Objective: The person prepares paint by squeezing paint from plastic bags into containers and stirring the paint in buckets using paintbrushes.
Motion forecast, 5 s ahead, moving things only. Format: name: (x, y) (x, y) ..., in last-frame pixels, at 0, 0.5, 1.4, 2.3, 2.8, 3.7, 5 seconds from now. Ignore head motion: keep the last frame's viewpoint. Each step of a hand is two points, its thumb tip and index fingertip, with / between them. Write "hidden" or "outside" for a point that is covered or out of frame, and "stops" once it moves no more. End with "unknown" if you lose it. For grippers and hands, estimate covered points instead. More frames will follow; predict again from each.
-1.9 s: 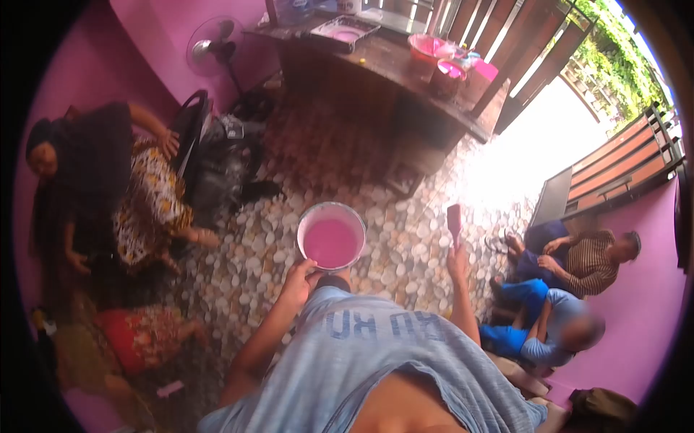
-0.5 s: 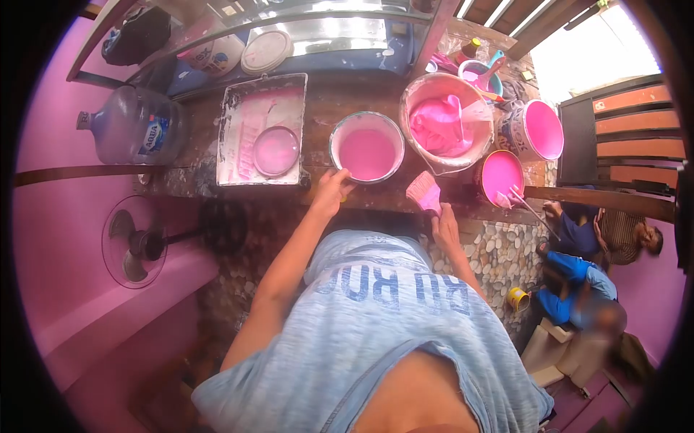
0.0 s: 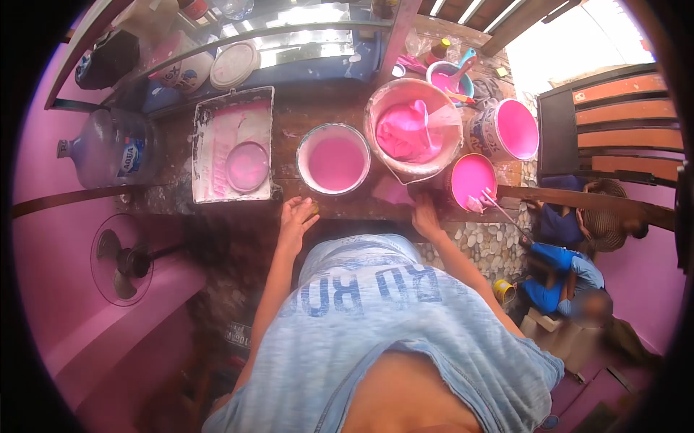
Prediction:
plastic bag of pink paint: (408, 131) (408, 131) (411, 131) (451, 116) (401, 133) (384, 126) (357, 211)
white paint tub with blue lettering: (181, 67) (181, 67) (181, 67) (181, 67) (179, 64) (179, 72) (168, 91)
left hand: (306, 201)/(303, 199) (300, 202)/(296, 198) (338, 170)/(327, 153) (443, 165)/(411, 70) (157, 79)/(165, 83) (160, 100)/(161, 99) (335, 197)/(382, 132)
right hand: (413, 209)/(415, 196) (415, 211)/(419, 201) (421, 112)/(432, 108) (490, 97)/(494, 92) (456, 113)/(462, 112) (419, 115)/(429, 112) (385, 220)/(379, 236)

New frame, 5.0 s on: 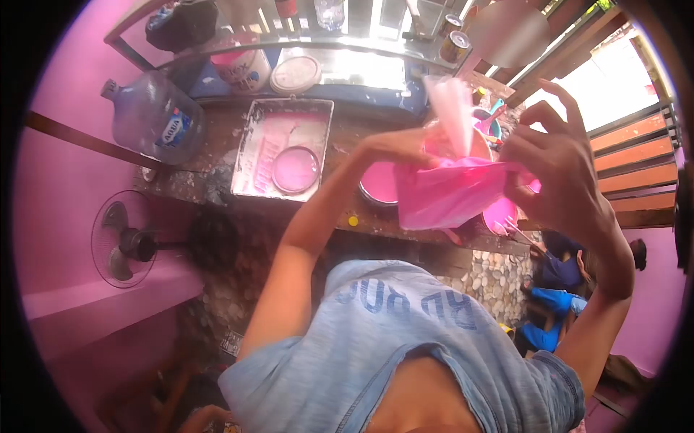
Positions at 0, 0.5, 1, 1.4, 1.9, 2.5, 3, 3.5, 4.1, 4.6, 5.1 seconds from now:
plastic bag of pink paint: (450, 189) (394, 204) (398, 206) (439, 218) (442, 212) (431, 203) (434, 198) (439, 194) (431, 199) stops
left hand: (442, 172)/(463, 140) (390, 206)/(410, 187) (392, 213)/(409, 199) (449, 231)/(457, 213) (457, 220)/(459, 209) (454, 215)/(458, 208) (464, 204)/(467, 202) (473, 195)/(476, 197) (469, 203)/(467, 213) (468, 199)/(466, 212) (468, 200)/(473, 212)
right hand: (513, 160)/(520, 160) (429, 154)/(429, 157) (369, 139)/(363, 134) (402, 171)/(397, 166) (407, 195)/(409, 145) (406, 206)/(413, 167) (417, 204)/(419, 181) (418, 199)/(421, 183) (412, 198)/(418, 188) (400, 200)/(413, 187) (399, 198)/(412, 187)

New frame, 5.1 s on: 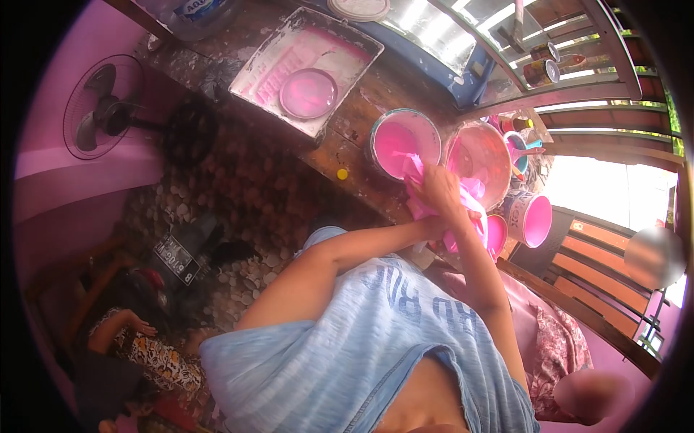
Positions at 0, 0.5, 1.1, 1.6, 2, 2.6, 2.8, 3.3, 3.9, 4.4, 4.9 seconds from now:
plastic bag of pink paint: (436, 197) (435, 201) (528, 183) (465, 165) (469, 175) stops
long thin stirring brush: (503, 280) (503, 280) (503, 280) (503, 280) (503, 280) (519, 266) (525, 285) (456, 170) (421, 165) (421, 173) (432, 175)
left hand: (471, 216)/(467, 229) (459, 221)/(460, 219) (500, 213)/(503, 184) (355, 211)/(354, 197) (326, 125)/(341, 130) (352, 136)/(353, 136) (374, 141)/(367, 141) (381, 117)/(378, 119) (380, 117)/(380, 116) (380, 118)/(380, 116) (382, 123)/(389, 109)
right hand: (407, 178)/(425, 175) (429, 178)/(434, 170) (574, 203)/(578, 194) (492, 170)/(493, 168) (435, 242)/(431, 247) (523, 269)/(521, 266) (535, 293)/(530, 290) (468, 181)/(468, 180) (413, 155)/(413, 153) (420, 163)/(419, 161) (423, 161)/(423, 157)

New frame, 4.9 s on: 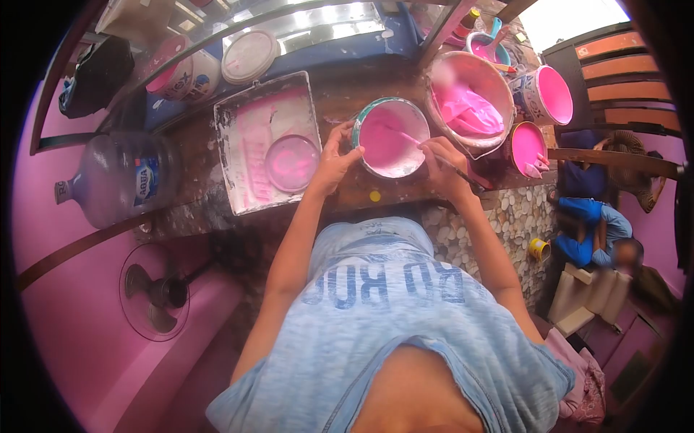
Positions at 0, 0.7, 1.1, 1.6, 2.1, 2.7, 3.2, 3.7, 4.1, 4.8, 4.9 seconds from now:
long thin stirring brush: (440, 159) (436, 171) (444, 170) (443, 181) (437, 168) (439, 175) (443, 180) (439, 165) (445, 155) (450, 157) (448, 167)
left hand: (364, 149)/(359, 129) (362, 151)/(354, 131) (359, 151)/(351, 131) (366, 153)/(359, 140) (369, 156)/(362, 140) (365, 155)/(360, 136) (367, 157)/(361, 141) stops
right hand: (423, 153)/(421, 150) (426, 160)/(424, 158) (430, 163)/(428, 160) (432, 169)/(429, 166) (424, 164)/(423, 161) (429, 169)/(427, 167) (430, 167)/(429, 161) (425, 163)/(423, 161) (429, 147)/(426, 143) (434, 152)/(433, 152) (436, 160)/(436, 160)

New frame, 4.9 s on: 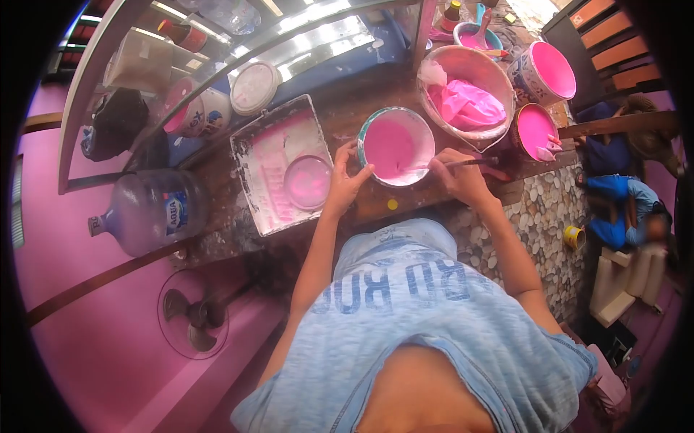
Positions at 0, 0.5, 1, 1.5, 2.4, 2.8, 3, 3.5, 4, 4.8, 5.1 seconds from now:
right hand: (435, 159)/(436, 160) (437, 162)/(433, 157) (430, 169)/(427, 168) (431, 160)/(427, 158) (433, 164)/(429, 164) (426, 164)/(421, 163) (428, 163)/(425, 162) stops

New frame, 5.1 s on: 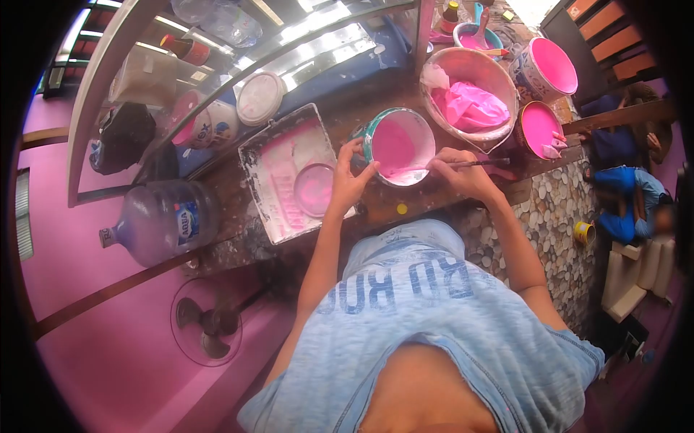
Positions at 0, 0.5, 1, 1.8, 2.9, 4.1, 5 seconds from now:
small teal and white paint bucket: (398, 146) (397, 147) (401, 148) (398, 147) (379, 143) (378, 148) (363, 115)
long thin stirring brush: (451, 165) (454, 168) (458, 163) (454, 170) (435, 150) (425, 131) (380, 82)
left hand: (379, 165)/(365, 152) (378, 165)/(366, 152) (382, 166)/(369, 147) (379, 165)/(366, 150) (355, 159)/(352, 155) (358, 174)/(355, 170) (358, 144)/(353, 140)
right hand: (437, 163)/(433, 163) (437, 161)/(434, 159) (439, 161)/(435, 160) (438, 165)/(434, 165) (423, 155)/(418, 151) (411, 141)/(407, 138) (471, 185)/(481, 190)

